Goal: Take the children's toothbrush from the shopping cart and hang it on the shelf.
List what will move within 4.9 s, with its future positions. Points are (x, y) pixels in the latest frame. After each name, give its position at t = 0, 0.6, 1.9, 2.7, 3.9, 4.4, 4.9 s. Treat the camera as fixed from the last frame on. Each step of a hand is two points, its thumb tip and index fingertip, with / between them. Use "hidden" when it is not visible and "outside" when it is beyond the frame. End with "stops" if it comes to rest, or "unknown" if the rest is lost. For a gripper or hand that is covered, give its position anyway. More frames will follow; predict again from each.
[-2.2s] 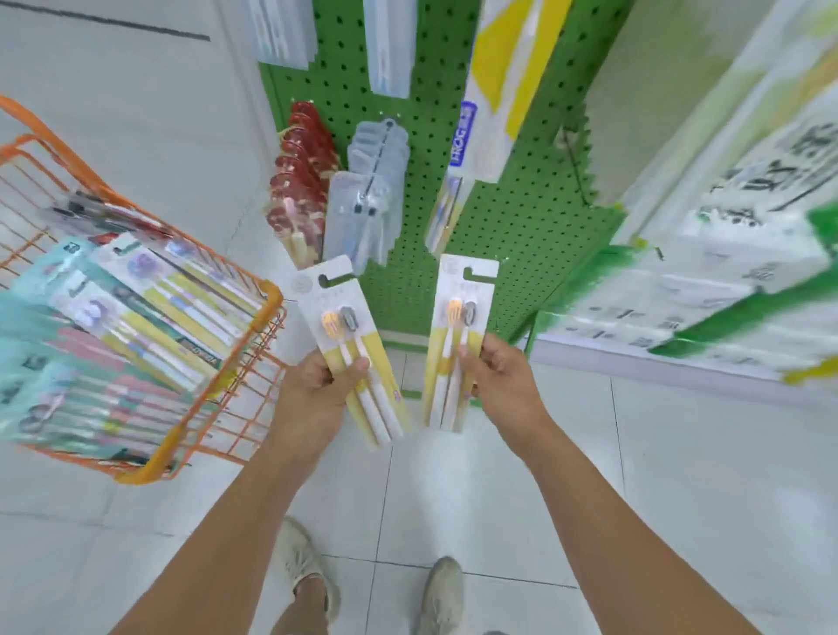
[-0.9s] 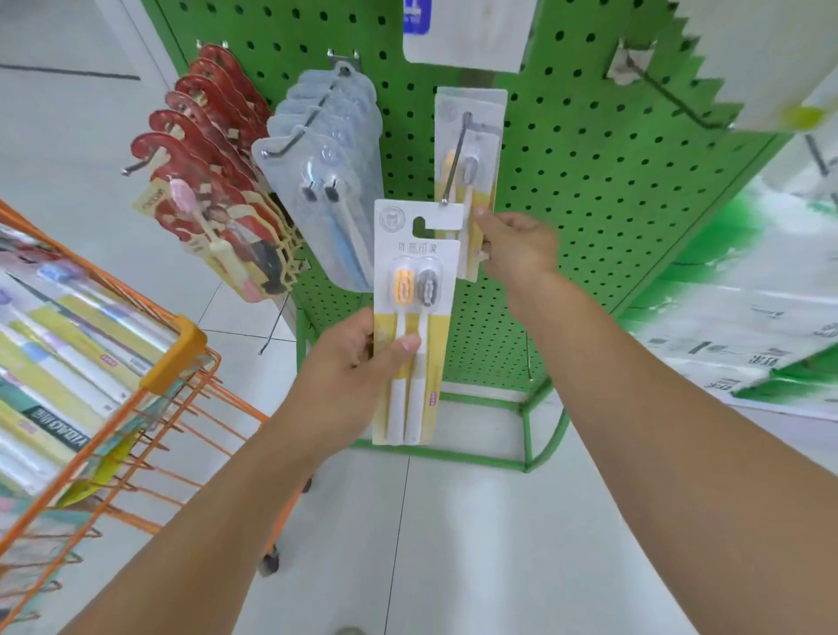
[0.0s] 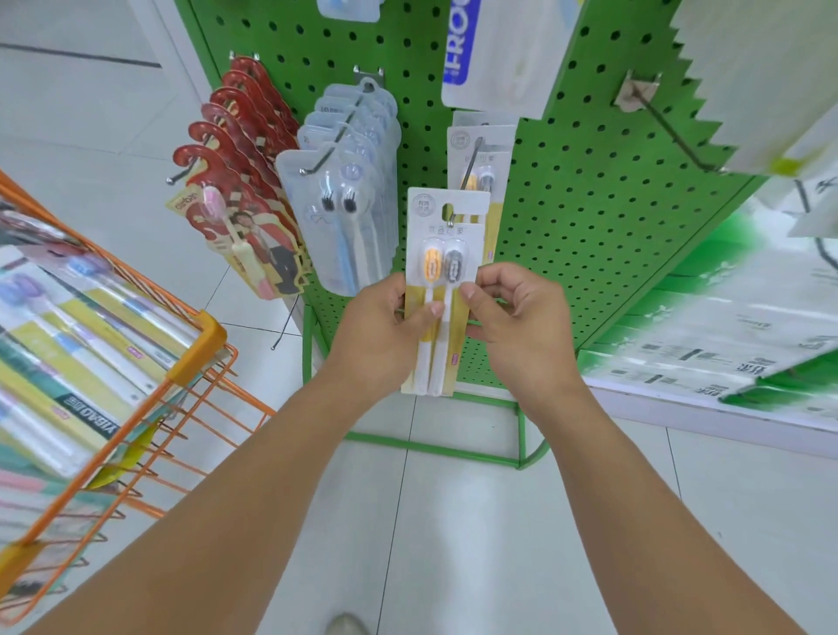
yellow toothbrush pack, orange and gray heads: (441, 291) (463, 216) (461, 216) (461, 216) (461, 216) (461, 216) hidden
yellow toothbrush pack, blue and purple heads: (63, 334) (63, 334) (53, 310) (86, 276) (150, 314) (479, 364) (462, 290)
yellow toothbrush pack, blue and purple heads: (33, 416) (33, 416) (33, 416) outside (217, 363) (358, 404) (360, 412)
left hand: (433, 302)/(440, 291) (406, 279)/(401, 265) outside outside (123, 336)/(130, 309) (392, 373)/(377, 347) (399, 371)/(390, 355)
right hand: (465, 285)/(460, 288) (484, 203)/(485, 214) (2, 388)/(107, 316) (128, 312)/(131, 314) (129, 307)/(186, 344) (474, 351)/(481, 368) (459, 289)/(462, 312)

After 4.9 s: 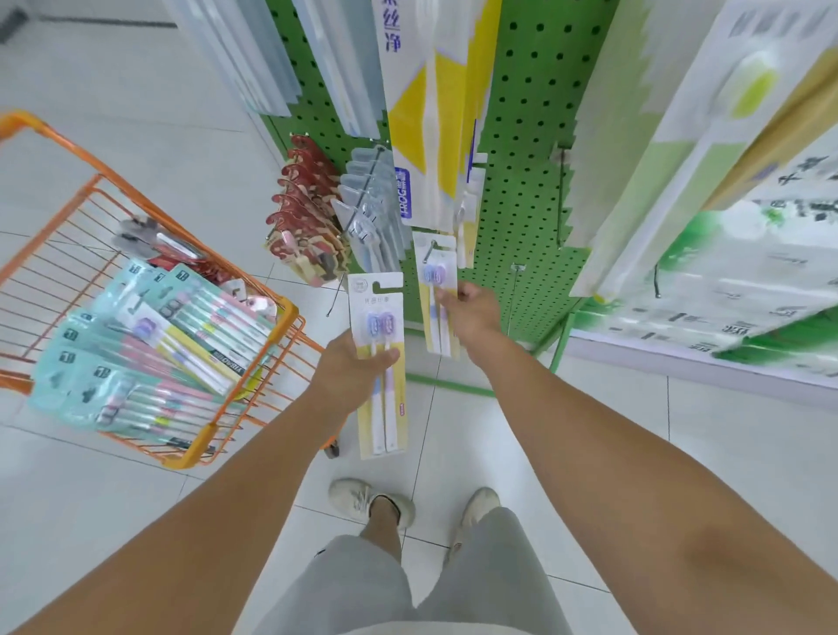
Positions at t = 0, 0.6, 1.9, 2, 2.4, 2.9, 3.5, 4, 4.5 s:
yellow toothbrush pack, blue and purple heads: (437, 293) (444, 253) hidden hidden hidden hidden hidden hidden hidden
yellow toothbrush pack, blue and purple heads: (380, 364) (415, 349) (445, 258) stops
yellow toothbrush pack, blue and purple heads: (178, 346) (178, 346) (178, 346) (178, 346) (178, 346) (170, 346) (47, 309) (44, 330) (42, 327)
red Colgate toothbrush pack: hidden hidden hidden hidden hidden (61, 246) (104, 233) (114, 232) (1, 226)
left hand: (392, 347)/(389, 337) (434, 339)/(432, 328) (360, 352)/(350, 349) (341, 355)/(336, 352) (146, 324)/(149, 325) (60, 335)/(60, 328) (25, 299)/(26, 294) (17, 311)/(21, 305) (12, 308)/outside
right hand: (438, 291)/(440, 304) (427, 333)/(427, 332) (447, 278)/(467, 283) (431, 317)/(439, 321) (200, 359)/(211, 355) (163, 346)/(165, 346) (132, 258)/(148, 240) (178, 251)/(168, 256) (89, 241)/(90, 256)

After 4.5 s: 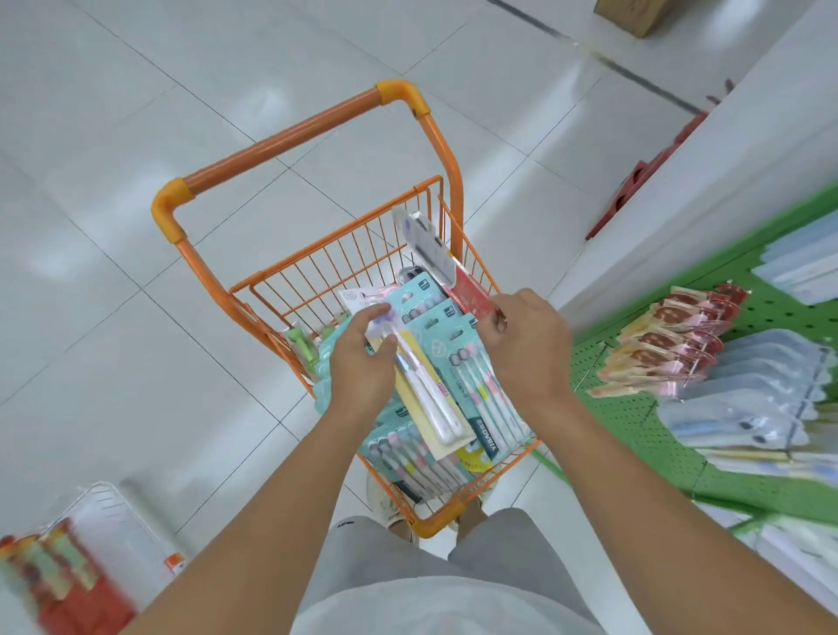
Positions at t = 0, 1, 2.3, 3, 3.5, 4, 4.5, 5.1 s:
yellow toothbrush pack, blue and purple heads: (414, 373) outside (762, 510) (794, 475) stops
red Colgate toothbrush pack: (448, 271) outside outside outside outside outside outside outside
left hand: (388, 335)/(389, 303) outside/(819, 613) (793, 513)/(753, 475) (780, 505)/(740, 463) outside outside outside (596, 515)/(588, 515)
right hand: (500, 311)/(498, 330) outside outside outside outside outside outside (673, 545)/(646, 536)

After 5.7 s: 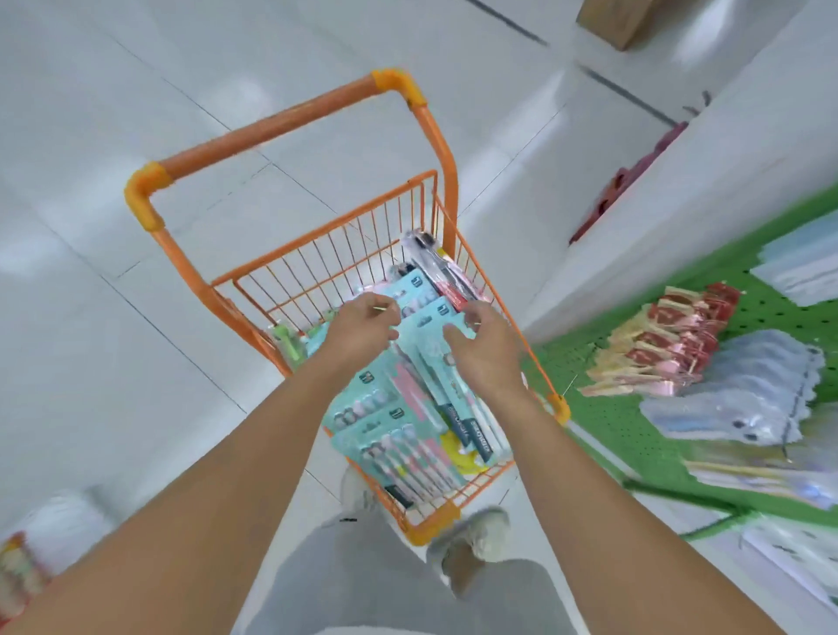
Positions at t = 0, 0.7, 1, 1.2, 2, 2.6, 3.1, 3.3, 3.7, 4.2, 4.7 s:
red Colgate toothbrush pack: hidden (447, 253) (463, 244) (457, 228) (804, 580) outside outside outside outside outside outside
red Colgate toothbrush pack: hidden (436, 241) (451, 234) (436, 223) (797, 612) outside outside outside outside outside outside
left hand: (398, 306)/(398, 309) (426, 272)/(411, 270) (440, 250)/(442, 264) (435, 235)/(439, 245) (644, 480)/(646, 455) outside outside outside outside outside outside
right hand: (448, 327)/(458, 313) (415, 298)/(440, 285) (432, 289)/(438, 274) (425, 275)/(436, 257) (722, 527)/(704, 493) outside outside outside outside outside outside

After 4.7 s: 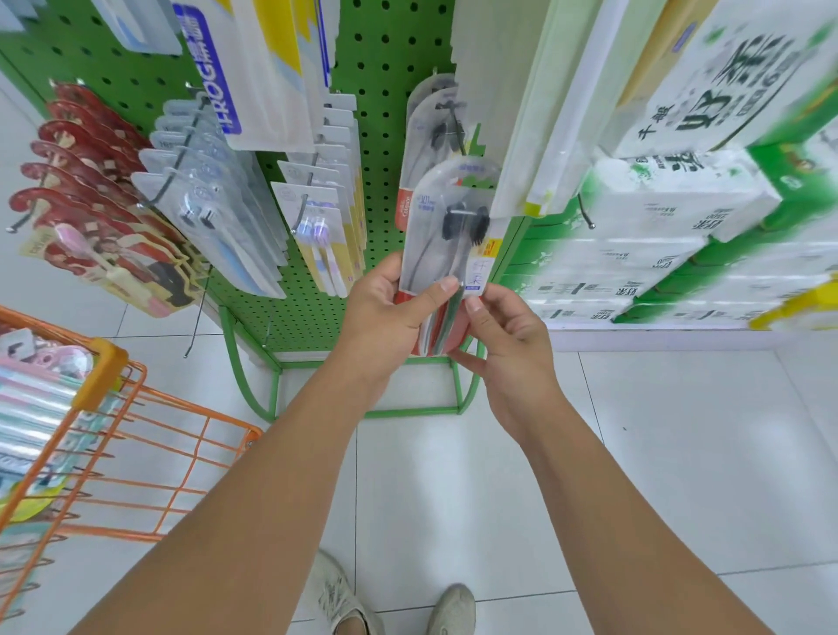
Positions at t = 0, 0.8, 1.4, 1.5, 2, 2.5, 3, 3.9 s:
red Colgate toothbrush pack: (445, 255) (433, 190) (415, 164) stops
left hand: (451, 286)/(447, 263) (407, 255)/(391, 239) (129, 480)/(141, 480) outside outside outside outside outside
right hand: (468, 302)/(458, 292) (440, 223)/(435, 245) (316, 473)/(308, 482) (185, 480)/(183, 485) outside outside outside outside

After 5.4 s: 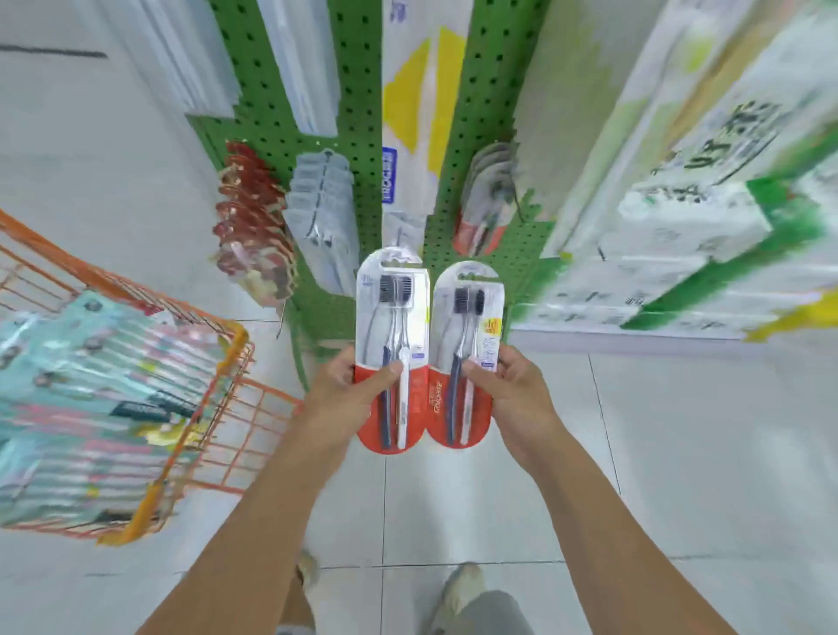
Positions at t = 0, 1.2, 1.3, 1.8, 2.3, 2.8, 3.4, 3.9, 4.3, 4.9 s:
red Colgate toothbrush pack: (465, 355) (499, 241) (494, 217) (495, 204) (495, 204) hidden hidden hidden hidden hidden
red Colgate toothbrush pack: (392, 351) (486, 333) (492, 322) (526, 295) (516, 286) (509, 253) (482, 246) hidden hidden hidden
teal toothbrush multipack: (131, 360) (131, 360) (131, 360) (131, 360) (131, 360) (131, 360) (131, 360) (131, 360) (138, 353) (82, 363)
teal toothbrush multipack: (79, 487) (79, 487) (79, 487) (79, 487) (79, 487) (79, 487) (79, 487) (79, 487) (77, 469) outside
left hand: (400, 367)/(397, 355) (460, 336)/(456, 319) (467, 329)/(462, 312) (506, 312)/(498, 299) (489, 306)/(487, 299) (476, 279)/(464, 275) (247, 431)/(244, 424) outside outside outside
right hand: (464, 365)/(462, 351) (502, 249)/(497, 260) (509, 256)/(525, 260) (517, 322)/(508, 310) (511, 310)/(497, 307) (497, 276)/(496, 284) (329, 414)/(325, 415) (55, 443)/(91, 395) (86, 381)/(135, 308) (43, 370)/(51, 356)

